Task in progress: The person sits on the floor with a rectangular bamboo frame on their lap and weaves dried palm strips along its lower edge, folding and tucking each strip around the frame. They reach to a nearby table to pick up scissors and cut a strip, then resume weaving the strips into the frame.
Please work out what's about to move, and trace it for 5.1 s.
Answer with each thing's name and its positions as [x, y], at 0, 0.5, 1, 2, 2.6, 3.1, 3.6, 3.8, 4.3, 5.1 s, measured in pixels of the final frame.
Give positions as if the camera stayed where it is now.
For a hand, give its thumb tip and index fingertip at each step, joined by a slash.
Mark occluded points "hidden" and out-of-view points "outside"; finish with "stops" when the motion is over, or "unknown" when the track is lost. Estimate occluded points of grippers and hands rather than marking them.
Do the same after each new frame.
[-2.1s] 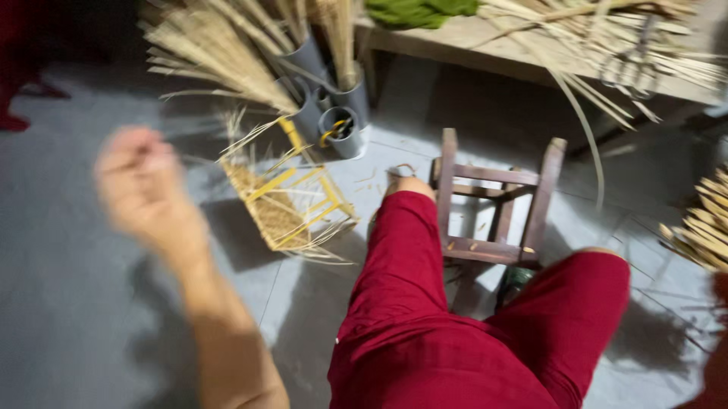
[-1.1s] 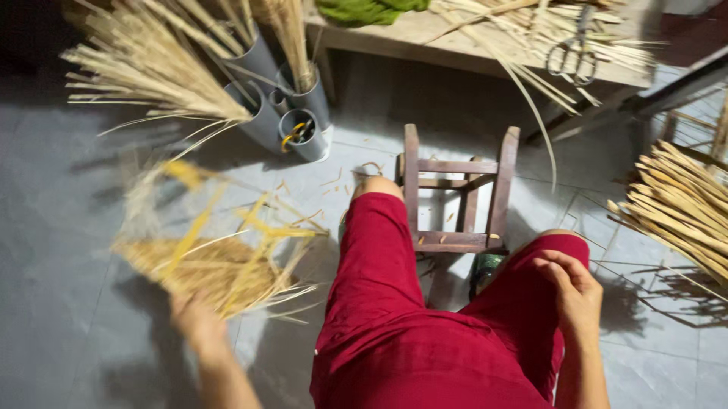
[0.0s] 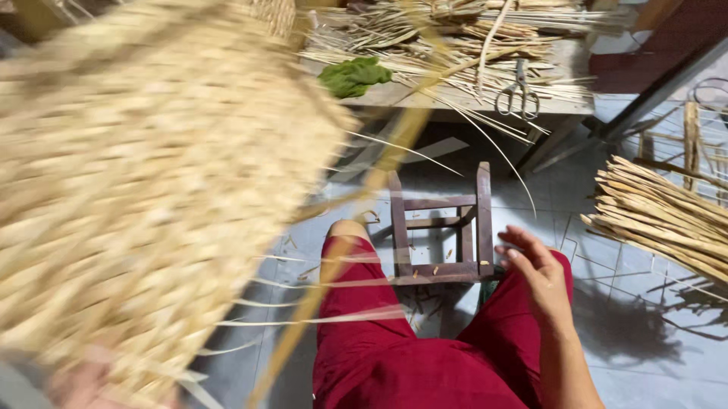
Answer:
yellow basket frame with woven base: [193, 193] [443, 200] [455, 207] [460, 224] [464, 219] [465, 218] [465, 217] [465, 218] [465, 224] [463, 238]
left hand: [118, 334]/[91, 304] [333, 240]/[344, 219] [351, 248]/[358, 229] [354, 238]/[365, 236] [340, 243]/[364, 261] [352, 251]/[354, 239] [351, 248]/[361, 242] [351, 245]/[360, 246] [352, 239]/[359, 244] [344, 241]/[352, 249]
right hand: [514, 254]/[512, 231] [601, 275]/[603, 250] [632, 304]/[612, 282] [622, 265]/[611, 256] [581, 200]/[571, 198] [620, 217]/[610, 216] unknown

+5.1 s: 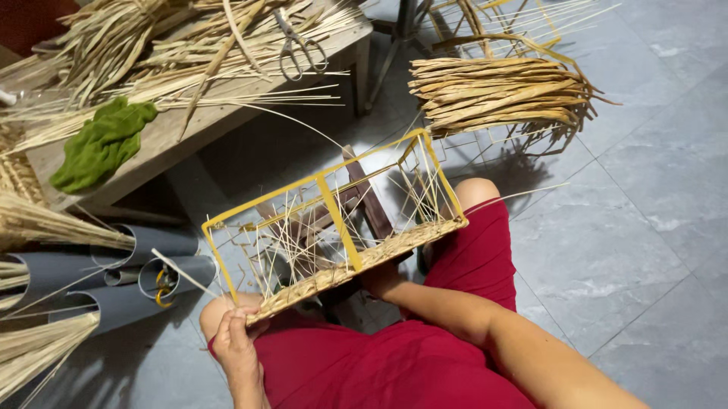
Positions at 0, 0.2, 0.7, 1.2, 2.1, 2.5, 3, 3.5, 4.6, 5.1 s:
yellow basket frame with woven base: [336, 227] [337, 231] [336, 231] [339, 234] [340, 236] [343, 234] [345, 235] [351, 223] [337, 234] [334, 233]
long dried palm strip: [535, 45] [535, 45] [535, 45] [535, 45] [559, 96] [555, 99] hidden hidden [378, 327] [361, 333]
bundle of dried palm strips: [498, 94] [498, 94] [498, 94] [505, 104] [498, 131] stops
thin wire rack: [483, 142] [483, 142] [483, 142] [491, 150] [518, 188] [518, 188] [518, 188] hidden hidden hidden
left hand: [238, 306]/[252, 305] [240, 309]/[254, 306] [237, 308]/[252, 303] [236, 310]/[252, 305] [232, 324]/[247, 310] [237, 316]/[254, 308] [256, 320]/[270, 309] [261, 287]/[259, 289] [266, 334]/[270, 319] [269, 314]/[256, 298]
right hand: [345, 263]/[344, 252] [368, 301]/[357, 282] [534, 135]/[531, 134] [517, 133]/[523, 129] [566, 93]/[574, 81] [554, 94]/[557, 93] unknown

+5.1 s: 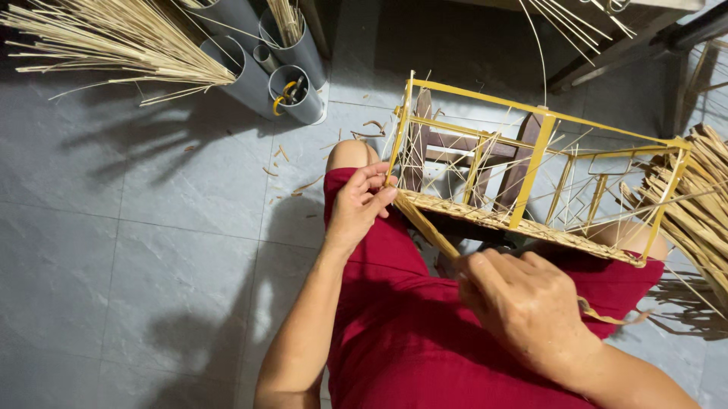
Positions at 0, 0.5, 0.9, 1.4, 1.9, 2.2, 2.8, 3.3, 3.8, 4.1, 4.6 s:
long dried palm strip: [478, 270] [473, 264] [470, 242] [465, 240] [460, 247] [465, 253] [515, 270] [520, 275] [498, 269] [497, 275] [521, 288]
left hand: [391, 190]/[385, 168] [378, 177]/[389, 168] [367, 170]/[370, 161] [327, 170]/[332, 158] [349, 176]/[359, 178] [339, 178]/[351, 177] [430, 220]/[436, 199] [390, 207]/[390, 180] [353, 179]/[365, 185] [358, 187]/[364, 182] [396, 224]/[395, 181]
right hand: [465, 276]/[476, 278] [458, 268]/[463, 263] [455, 250]/[463, 233] [443, 232]/[451, 225] [438, 240]/[444, 231] [438, 243]/[442, 235] [465, 246]/[469, 222] [448, 237]/[459, 215] [445, 240]/[450, 234] [434, 248]/[440, 241] [437, 248]/[450, 219]

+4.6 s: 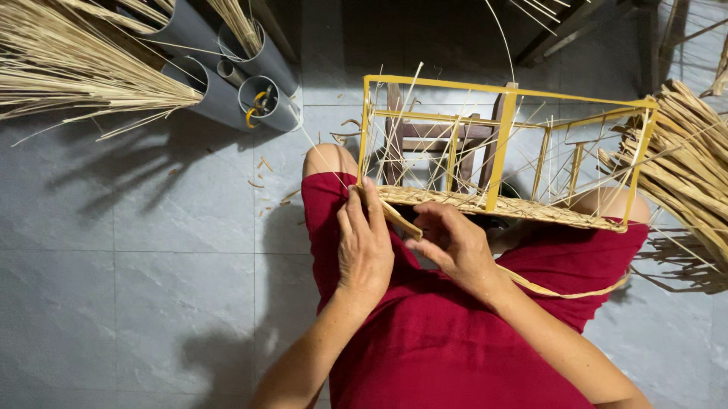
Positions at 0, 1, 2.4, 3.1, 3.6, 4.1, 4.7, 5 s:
long dried palm strip: [500, 270] [516, 278] [470, 274] [488, 185] [494, 177] [495, 172] [531, 264] [527, 266]
left hand: [373, 223]/[364, 179] [355, 190]/[358, 183] [368, 178]/[371, 174] [382, 184]/[377, 177] [375, 186]/[378, 180] [383, 183]/[385, 180] [391, 193]/[400, 190] [388, 185]/[394, 189]
right hand: [416, 240]/[425, 210] [392, 212]/[381, 177] [438, 265]/[442, 253] [440, 227]/[430, 209] [412, 188]/[405, 174] [431, 214]/[409, 201] [434, 229]/[437, 208] [450, 231]/[462, 222]

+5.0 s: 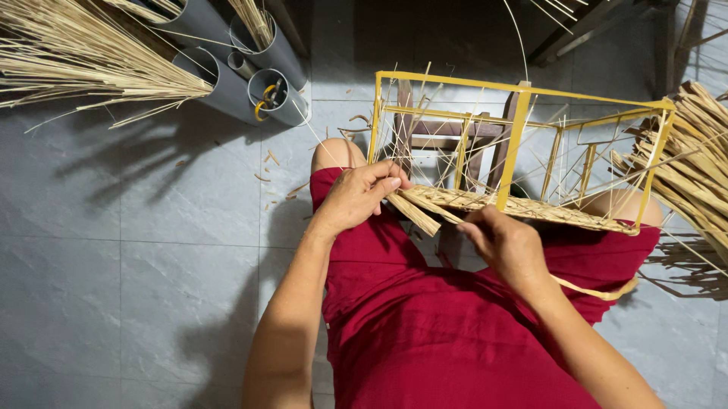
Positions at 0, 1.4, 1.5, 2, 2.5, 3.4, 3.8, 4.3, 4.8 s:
long dried palm strip: [535, 267] [542, 274] [539, 274] [537, 277] [537, 279] [567, 254] [588, 269] stops
long dried palm strip: hidden hidden hidden hidden hidden hidden hidden outside [677, 217]
left hand: [398, 181]/[404, 185] [405, 192]/[400, 185] [402, 191]/[398, 183] [397, 180]/[399, 170] [414, 204]/[422, 182] [386, 190]/[381, 166] [349, 196]/[347, 184] [352, 201]/[352, 190] [359, 199]/[356, 186]
right hand: [459, 229]/[470, 220] [452, 210]/[442, 194] [444, 214]/[434, 196] [429, 204]/[422, 181] [431, 194]/[443, 186] [631, 209]/[628, 200] [695, 194]/[699, 185] [709, 201]/[717, 198] unknown

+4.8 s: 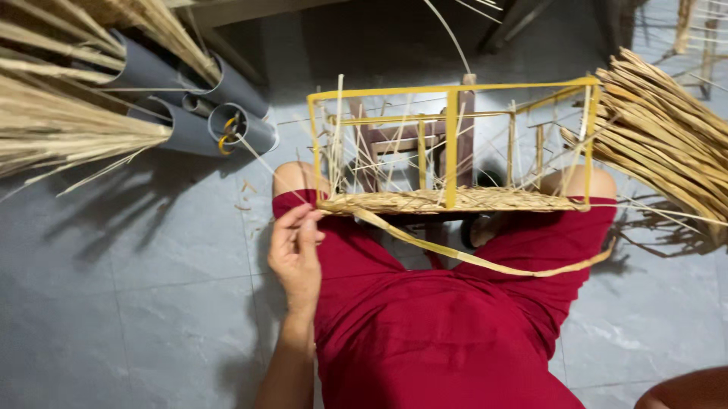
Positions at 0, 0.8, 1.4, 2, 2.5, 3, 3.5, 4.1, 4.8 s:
long dried palm strip: [478, 261] [478, 261] [493, 275] [481, 271] [469, 266] [474, 245] [447, 177] [453, 251] [452, 235]
long dried palm strip: [626, 184] [507, 230] [502, 212] [506, 208] [506, 215] [508, 219] [500, 233] [503, 259] [443, 256]
left hand: [313, 221]/[309, 208] [372, 219]/[373, 206] [361, 204]/[357, 196] [361, 223]/[358, 217] [362, 201]/[357, 195] [364, 199]/[366, 191] [370, 195]/[365, 190] [363, 196]/[368, 192] [379, 198]/[382, 189]

